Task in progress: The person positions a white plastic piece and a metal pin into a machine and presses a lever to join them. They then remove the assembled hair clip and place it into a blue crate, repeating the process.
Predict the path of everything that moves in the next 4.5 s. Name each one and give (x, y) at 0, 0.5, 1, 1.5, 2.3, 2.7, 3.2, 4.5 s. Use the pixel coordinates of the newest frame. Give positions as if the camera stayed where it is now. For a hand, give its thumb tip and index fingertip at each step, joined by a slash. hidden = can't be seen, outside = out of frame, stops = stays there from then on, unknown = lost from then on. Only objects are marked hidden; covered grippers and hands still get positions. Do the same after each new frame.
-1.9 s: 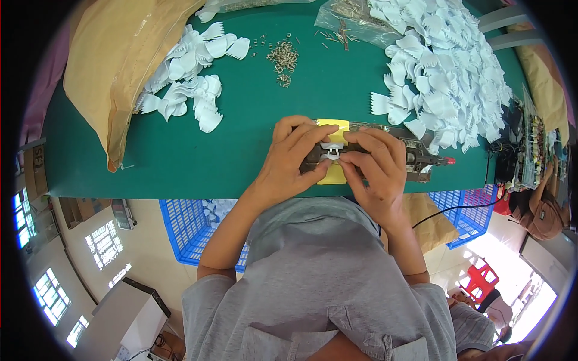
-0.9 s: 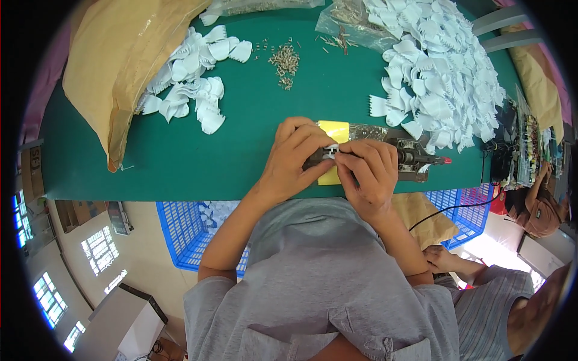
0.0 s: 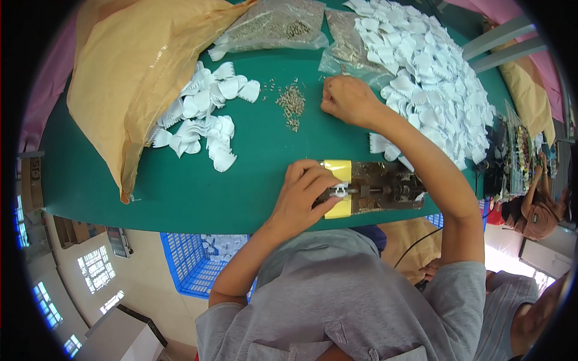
thin metal pin: (323, 79) (351, 189) stops
small metal spring: hidden hidden hidden hidden (296, 81) (310, 115) (335, 187) hidden
right hand: (329, 102)/(334, 98) (357, 192)/(358, 185) (354, 193)/(353, 186) (377, 132)/(376, 119) (297, 79)/(299, 77) (338, 146)/(338, 143) (345, 189)/(348, 186) (419, 197)/(416, 177)

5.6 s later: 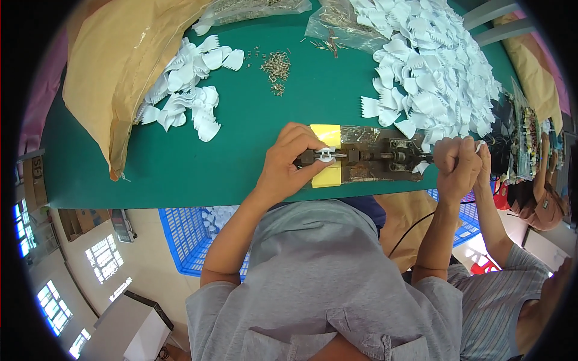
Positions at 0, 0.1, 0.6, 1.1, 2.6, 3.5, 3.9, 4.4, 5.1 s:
white plastic hair clip half: (325, 160) (326, 159) (326, 160) (328, 160) (329, 162) (332, 172) (334, 188) (326, 171) (331, 172)
white plastic hair clip half: (326, 151) (327, 151) (326, 151) (324, 144) (340, 51) stops
left hand: (327, 163)/(322, 151) (327, 164)/(321, 150) (326, 163)/(323, 150) (327, 164)/(312, 137) (327, 165)/(319, 144) (319, 183)/(324, 178) (323, 190)/(321, 174) (313, 185)/(321, 169) (311, 189)/(323, 165)
right hand: (464, 137)/(450, 169) (484, 141)/(467, 170) (466, 141)/(464, 138) (337, 142)/(336, 140) (343, 153)/(345, 148) (339, 110)/(329, 85) (341, 201)/(341, 175) (337, 189)/(329, 175) (342, 196)/(334, 173)

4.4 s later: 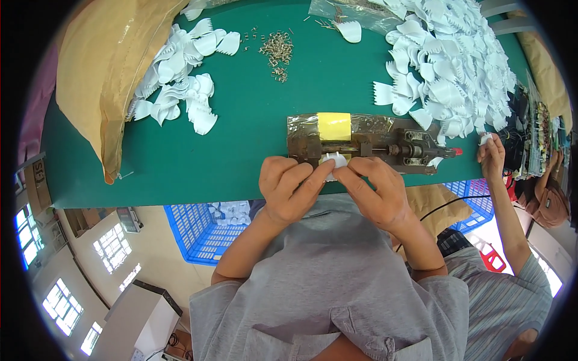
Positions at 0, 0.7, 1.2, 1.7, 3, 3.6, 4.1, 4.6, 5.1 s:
right hand: (346, 182)/(337, 169) (351, 190)/(343, 167) (450, 177)/(455, 169) (479, 159)/(471, 149) (479, 170)/(476, 159) (478, 167)/(470, 165) (490, 144)/(482, 142) (457, 164)/(457, 180) (458, 161)/(461, 181)

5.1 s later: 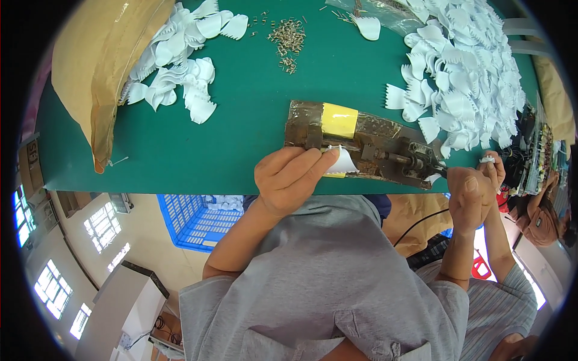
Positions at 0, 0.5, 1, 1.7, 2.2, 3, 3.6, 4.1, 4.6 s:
white plastic hair clip half: (341, 161) (335, 153) (369, 204) (366, 181) (368, 177) (370, 183) (329, 143) (336, 162) (377, 190)
metal press with red-tipped lever: (368, 146) (372, 151) (378, 152) stops
thin metal pin: hidden hidden hidden (381, 192) (380, 191) (382, 194) (373, 119) (363, 71) (363, 71)
left hand: (317, 170)/(332, 152) (314, 159)/(331, 148) (345, 197)/(369, 201) (349, 185)/(358, 175) (346, 188)/(360, 176) (352, 186)/(364, 179) (315, 142)/(314, 136) (325, 162)/(325, 154) (315, 177)/(313, 87)
right hand: (463, 178)/(462, 196) (477, 167)/(460, 183) (387, 209)/(390, 196) (381, 193)/(385, 181) (378, 197)/(381, 187) (379, 197)/(384, 187) (385, 90)/(392, 86) (385, 175)/(392, 163) (382, 195)/(385, 188)

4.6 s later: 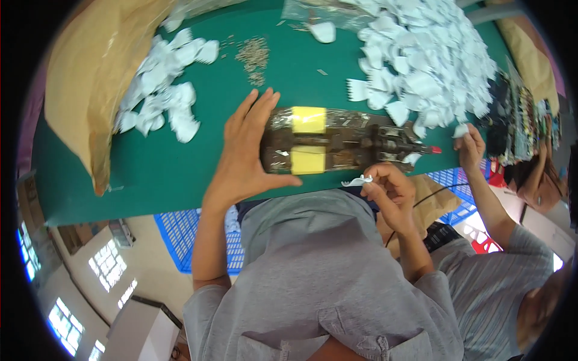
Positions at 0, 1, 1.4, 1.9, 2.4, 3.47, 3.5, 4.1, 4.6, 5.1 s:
white plastic hair clip half: (357, 181) (319, 160) (313, 159) (316, 154) (317, 150) (319, 151) (320, 151) (316, 149) stops
white plastic hair clip half: (322, 32) (322, 32) (322, 32) (322, 32) (322, 32) (319, 19) (321, 14) (307, 137) (315, 139) (312, 139)
thin metal pin: (322, 72) (322, 72) (322, 72) (322, 72) (322, 72) (322, 72) (322, 72) (322, 72) (322, 72) (315, 82)
left hand: (295, 178)/(277, 96) (309, 180)/(299, 121) (312, 160)/(308, 117) (311, 161)/(309, 118) (315, 156)/(313, 118) (322, 157)/(312, 121) (322, 157)/(312, 120) (319, 155)/(291, 101) stops
right hand: (363, 185)/(364, 178) (329, 169)/(323, 155) (324, 166)/(315, 154) (335, 164)/(325, 149) (330, 153)/(329, 127) (335, 35)/(325, 21) (337, 31)/(329, 16) (323, 142)/(322, 136) (333, 101)/(330, 99) (324, 85)/(328, 79)

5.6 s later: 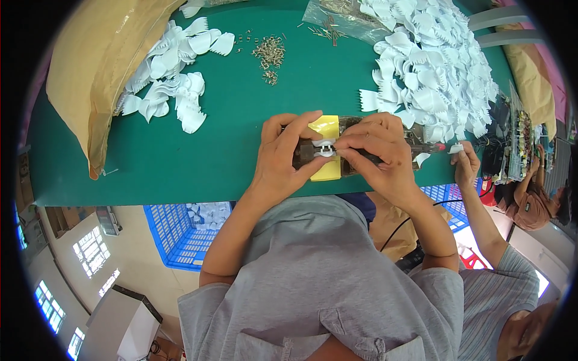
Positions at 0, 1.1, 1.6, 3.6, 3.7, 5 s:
white plastic hair clip half: (324, 153) (332, 153) (328, 153) (327, 154) (327, 154) (307, 150)
small metal spring: hidden (317, 88) (330, 104) (325, 148) (325, 148) hidden
left hand: (323, 159)/(318, 113) (329, 161)/(326, 143) (326, 160)/(322, 142) unknown
right hand: (344, 153)/(343, 145) (322, 92)/(324, 86) (336, 101)/(332, 96) (334, 154)/(335, 145) (334, 154)/(335, 144) (431, 152)/(434, 142)

